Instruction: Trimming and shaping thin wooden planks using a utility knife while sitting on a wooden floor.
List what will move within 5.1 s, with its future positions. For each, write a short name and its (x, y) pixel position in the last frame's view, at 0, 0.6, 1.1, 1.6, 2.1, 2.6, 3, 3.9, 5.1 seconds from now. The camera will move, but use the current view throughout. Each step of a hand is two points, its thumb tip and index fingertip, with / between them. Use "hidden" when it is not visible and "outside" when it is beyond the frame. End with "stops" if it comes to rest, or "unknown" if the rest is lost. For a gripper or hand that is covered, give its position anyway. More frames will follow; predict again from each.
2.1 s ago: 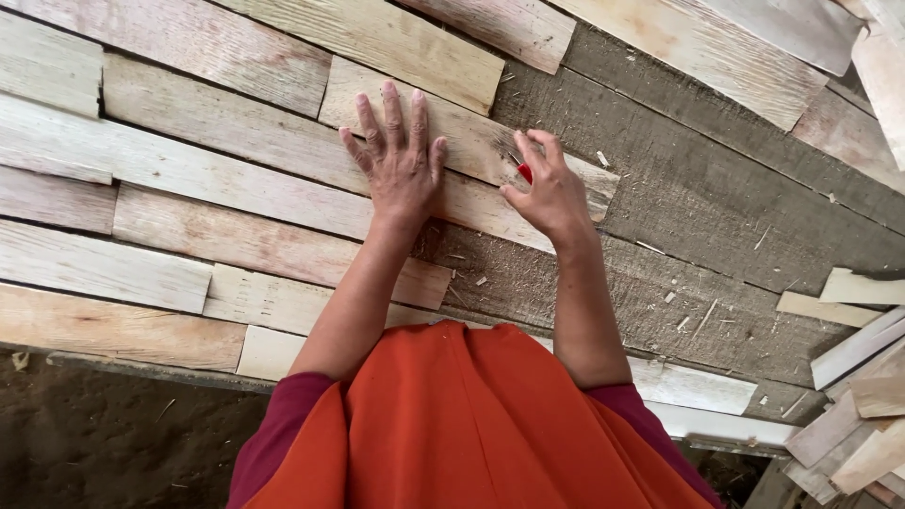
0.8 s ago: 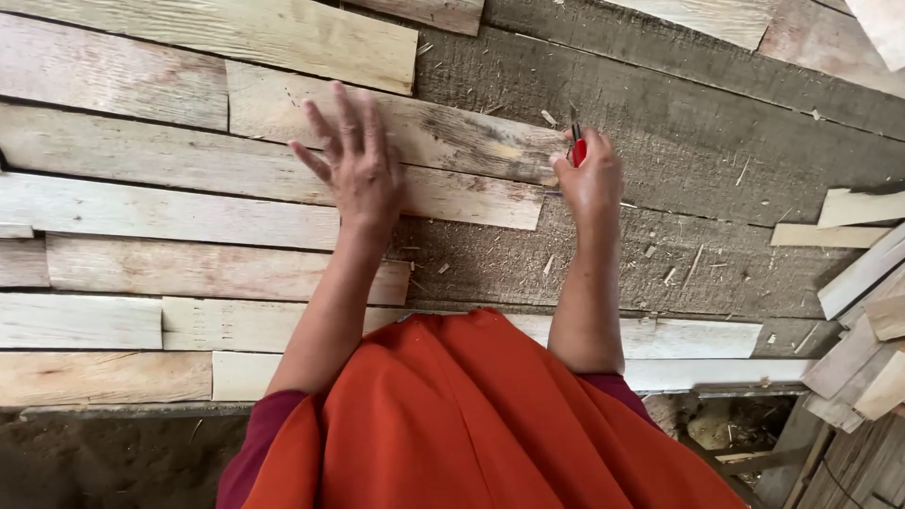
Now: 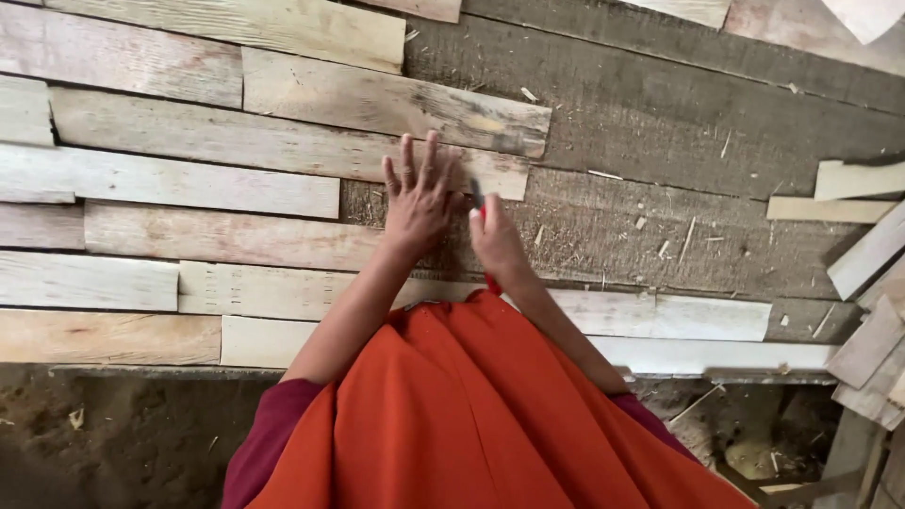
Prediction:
red utility knife: (485, 233) (499, 234) (500, 225) (502, 235) (500, 249) (502, 271) (501, 223) (500, 248) (500, 222)
left hand: (458, 190)/(453, 153) (474, 195)/(475, 157) (479, 189)/(482, 153) (485, 187)/(488, 152) (486, 186)/(489, 146) (481, 183)/(488, 147) stops
right hand: (474, 210)/(477, 210) (493, 195)/(502, 194) (495, 186)/(502, 183) (500, 196)/(504, 195) (497, 212)/(503, 207) (490, 243)/(499, 240) (494, 186)/(501, 186) (498, 214)/(504, 210) (497, 182)/(502, 180)

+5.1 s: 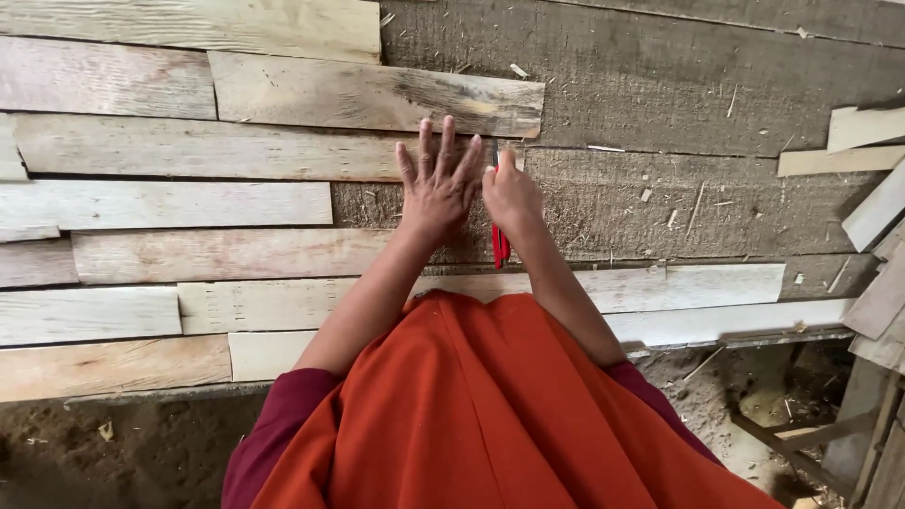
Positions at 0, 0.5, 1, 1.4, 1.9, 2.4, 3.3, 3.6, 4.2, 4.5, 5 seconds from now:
red utility knife: (499, 212) (502, 229) (497, 242) (543, 249) (598, 197) (598, 197) (598, 197) (606, 179) (525, 194) (503, 194) (501, 216)
small square wood piece: hidden hidden hidden hidden (503, 166) (505, 169) (510, 170) (553, 154) stops
right hand: (494, 168)/(500, 165) (495, 189)/(499, 185) (493, 204)/(497, 199) (532, 210)/(543, 208) (516, 194)/(533, 171) (519, 180)/(536, 166) (523, 159)/(528, 161) (574, 188)/(584, 172) (510, 208)/(534, 163) (498, 213)/(514, 167) (500, 239)/(512, 185)

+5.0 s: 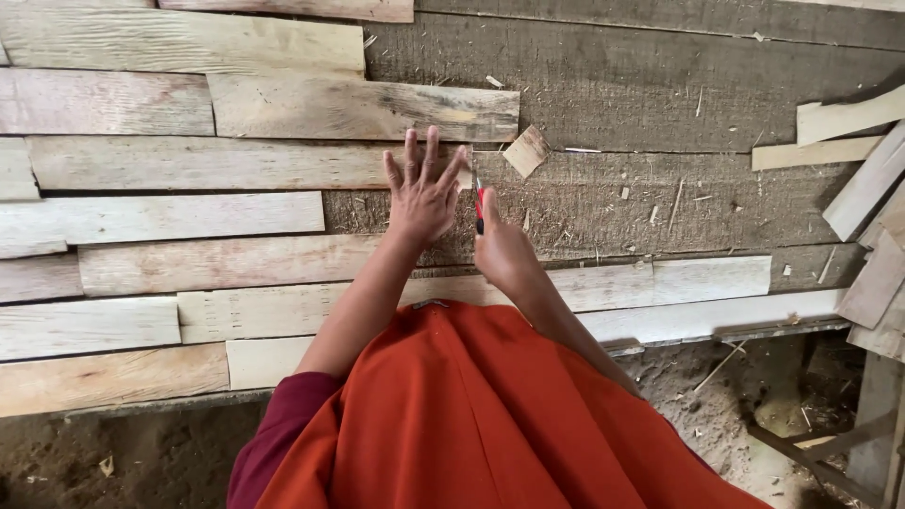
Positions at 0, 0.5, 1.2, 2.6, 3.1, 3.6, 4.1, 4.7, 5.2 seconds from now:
red utility knife: (479, 211) (490, 205) (409, 181) (300, 170) (306, 172) (374, 161) (486, 170) (475, 177) (486, 172)
long beige plank with brown speckles: (250, 164) (250, 164) (250, 164) (250, 164) (250, 164) (250, 164) (259, 166) (268, 167) (292, 151)
left hand: (451, 182)/(461, 146) (451, 185)/(456, 145) (419, 184)/(382, 147) (362, 228)/(339, 204) (403, 161)/(380, 135) (421, 187)/(398, 149) (422, 184)/(394, 145) (426, 186)/(394, 147) (432, 205)/(397, 166)
right hand: (482, 236)/(491, 185) (495, 231)/(496, 199) (415, 198)/(420, 165) (325, 189)/(314, 163) (335, 192)/(321, 166) (384, 184)/(387, 145) (474, 182)/(492, 164) (464, 196)/(481, 170) (468, 182)/(492, 159)

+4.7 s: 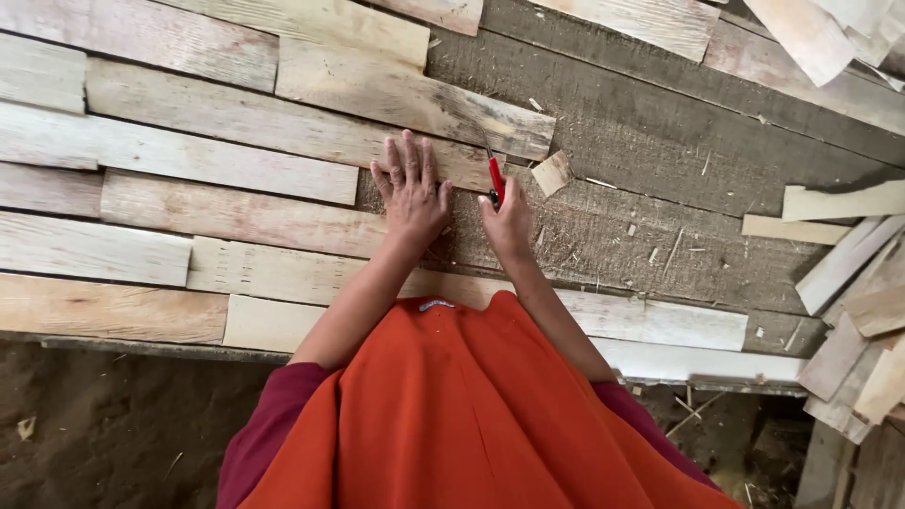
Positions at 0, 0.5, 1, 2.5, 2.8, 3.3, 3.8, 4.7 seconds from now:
red utility knife: (496, 180) (508, 172) (455, 188) (222, 136) (223, 139) (230, 142) (241, 141) (240, 174)
long beige plank with brown speckles: (307, 131) (336, 121) stops
left hand: (447, 181)/(425, 139) (450, 200)/(425, 157) (437, 215)/(402, 182) (180, 134)/(169, 117) (174, 132)/(166, 117) (177, 145)/(176, 125) (253, 182)/(241, 137) (208, 187)/(192, 145)
right hand: (478, 199)/(498, 178) (487, 184)/(512, 168) (446, 212)/(454, 184) (225, 163)/(223, 121) (228, 168)/(226, 128) (235, 169)/(233, 128) (241, 170)/(244, 129) (244, 202)/(245, 165)

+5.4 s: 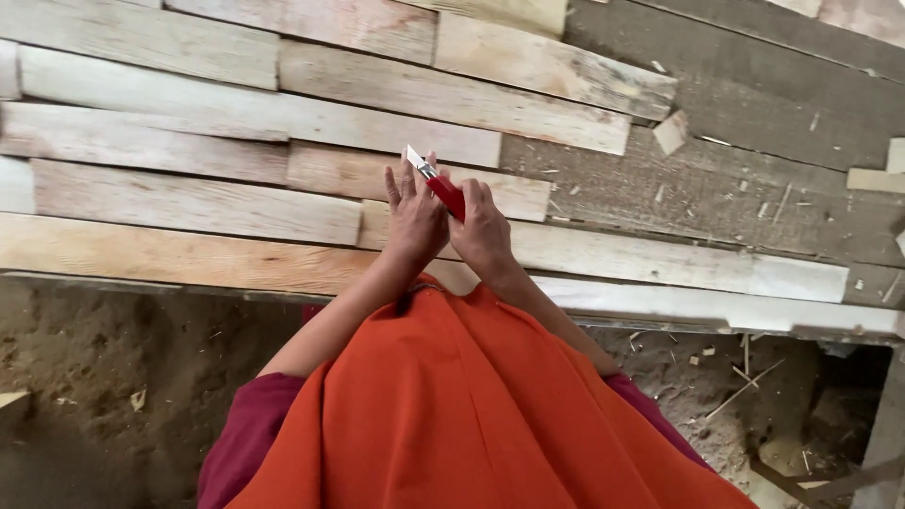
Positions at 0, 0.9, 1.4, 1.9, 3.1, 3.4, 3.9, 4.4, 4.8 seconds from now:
red utility knife: (443, 191) (675, 180) (655, 140) (712, 176) outside outside outside outside outside
small square wood piece: (672, 133) (672, 133) (637, 153) (689, 185) hidden hidden hidden (499, 345) (499, 345)
left hand: (445, 206)/(445, 173) (614, 217)/(629, 190) (618, 197)/(634, 161) (635, 213)/(658, 168) (870, 363)/(850, 359) (893, 339)/(874, 343) outside outside outside
right hand: (452, 215)/(459, 193) (655, 195)/(676, 187) (634, 154)/(661, 139) (692, 191)/(699, 178) outside outside outside outside outside

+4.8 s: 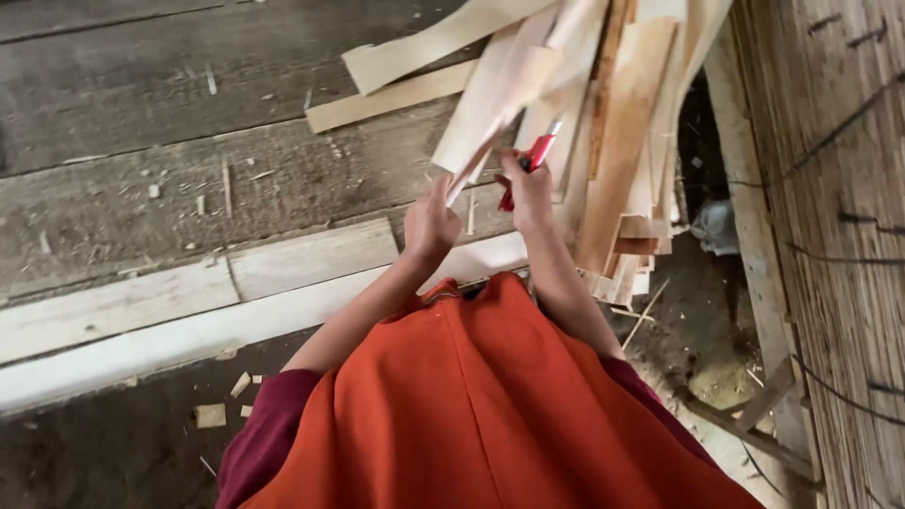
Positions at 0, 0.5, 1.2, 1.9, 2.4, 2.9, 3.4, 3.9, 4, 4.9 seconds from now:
red utility knife: (533, 158) (468, 161) (401, 173) (367, 175) (399, 180) (351, 161) (339, 134) (240, 189) (239, 170) (354, 154)
long pinkish plank with splintered edge: (516, 96) (396, 109) (273, 152) (211, 196) (233, 168) (222, 175) (249, 177) (191, 181) (191, 181) (246, 165)
narrow tan wood strip: (392, 98) (392, 98) (392, 98) (392, 98) (392, 98) (392, 98) (421, 129) (348, 163) (286, 161) (318, 82)
curved cream plank: (445, 35) (445, 35) (445, 35) (445, 35) (445, 35) (445, 35) (445, 35) (382, 92) (345, 89) (345, 89)
left hand: (443, 212)/(450, 176) (386, 179)/(388, 156) (262, 179)/(257, 176) (207, 170)/(206, 185) (223, 182)/(211, 186) (213, 186)/(197, 178) (237, 190)/(228, 173) (305, 182)/(299, 160) (266, 173)/(269, 164) (231, 185)/(232, 169)
right hand: (501, 153)/(510, 155) (434, 152)/(457, 163) (367, 164)/(393, 168) (336, 186)/(355, 180) (397, 188)/(399, 180) (365, 177)/(349, 151) (351, 149)/(342, 131) (242, 183)/(222, 171) (233, 164)/(221, 150) (335, 173)/(352, 154)

